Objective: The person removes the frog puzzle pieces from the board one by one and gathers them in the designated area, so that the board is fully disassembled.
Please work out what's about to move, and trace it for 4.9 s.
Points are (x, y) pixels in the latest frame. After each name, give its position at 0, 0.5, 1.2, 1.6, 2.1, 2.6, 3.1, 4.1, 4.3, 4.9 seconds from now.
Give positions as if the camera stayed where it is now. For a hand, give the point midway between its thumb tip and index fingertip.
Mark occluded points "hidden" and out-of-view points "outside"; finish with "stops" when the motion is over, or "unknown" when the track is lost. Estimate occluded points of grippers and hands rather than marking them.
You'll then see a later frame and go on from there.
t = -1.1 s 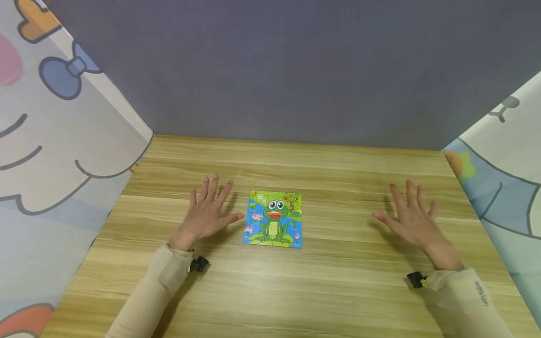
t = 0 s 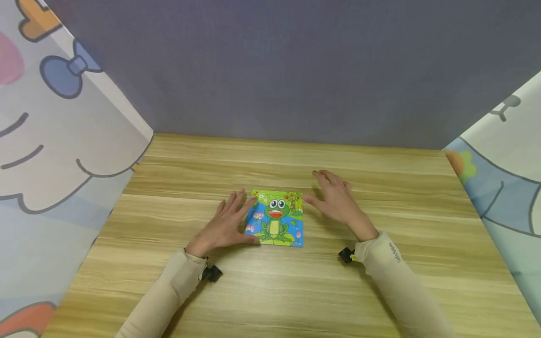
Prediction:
green and blue puzzle piece with white flower: (260, 200) (260, 200) (260, 200) (260, 200) (260, 199) (261, 200) (260, 197) (262, 192) (268, 190) (301, 186)
right hand: (309, 185) (287, 186) (270, 194) (265, 199) (263, 202) (263, 202) (262, 198) (266, 190) (272, 187) (308, 181)

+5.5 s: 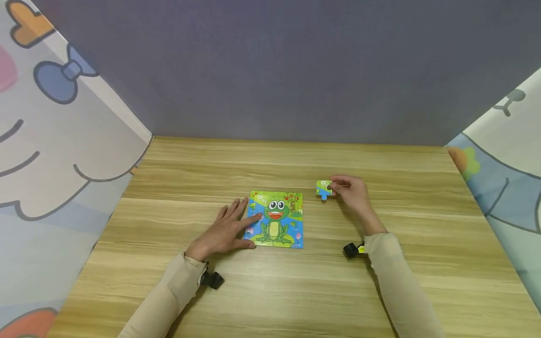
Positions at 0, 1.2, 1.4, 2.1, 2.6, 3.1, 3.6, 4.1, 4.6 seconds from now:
right hand: (332, 183) (338, 187) (339, 185) (317, 183) (280, 189) (270, 196) (265, 201) (263, 206) (263, 207)

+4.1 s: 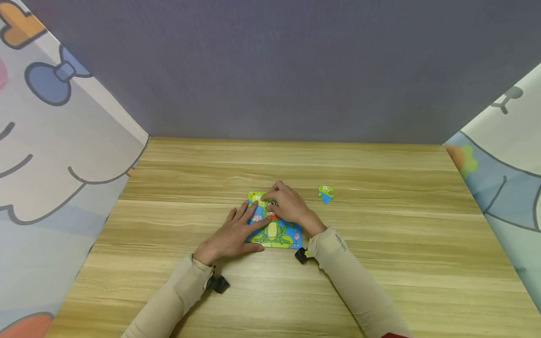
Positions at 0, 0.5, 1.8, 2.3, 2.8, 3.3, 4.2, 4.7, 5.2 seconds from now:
puzzle piece with frog eyes: (272, 202) (272, 201) (273, 203) (274, 203) (274, 201) (284, 193) (328, 188) (346, 190) (350, 193)
right hand: (261, 206) (261, 207) (268, 199) (277, 200) (279, 197) (289, 187) (336, 181) (357, 184) (360, 187)

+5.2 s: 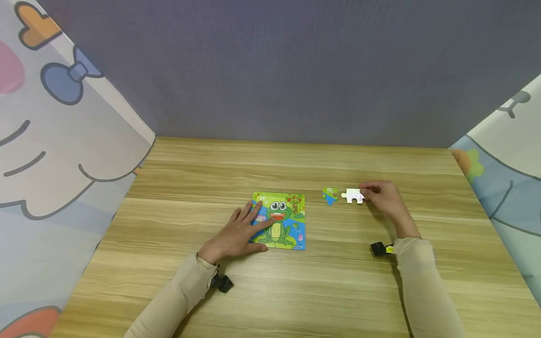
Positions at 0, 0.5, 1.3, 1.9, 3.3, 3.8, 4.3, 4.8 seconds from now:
right hand: (365, 190) (365, 190) (357, 186) (318, 193) (288, 211) (286, 213) (286, 213) (286, 206)

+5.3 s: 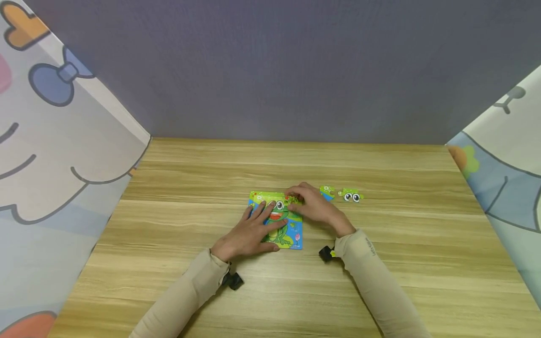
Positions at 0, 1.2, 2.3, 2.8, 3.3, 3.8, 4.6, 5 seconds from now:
green puzzle piece with fruit tree: (294, 201) (308, 199) (357, 194) (377, 196) stops
right hand: (286, 203) (313, 193) (366, 188) (386, 191) (385, 191) (383, 191) (331, 188) (287, 197)

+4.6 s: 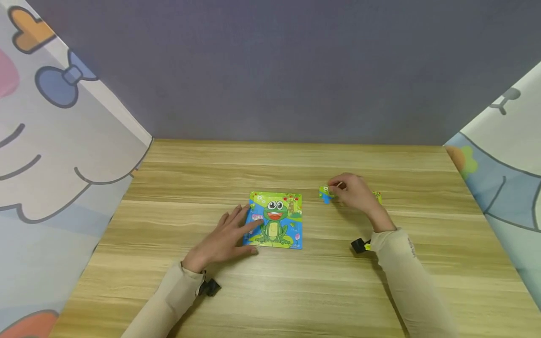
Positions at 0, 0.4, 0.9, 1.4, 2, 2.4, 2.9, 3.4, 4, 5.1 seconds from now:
blue puzzle piece with pink lotus: (256, 218) (256, 218) (256, 218) (257, 218) (255, 218) (256, 217) (268, 209) (290, 205) (314, 205) (326, 213)
right hand: (331, 188) (287, 197) (264, 208) (259, 219) (259, 217) (259, 213) (273, 206) (297, 200) (322, 202) (333, 209)

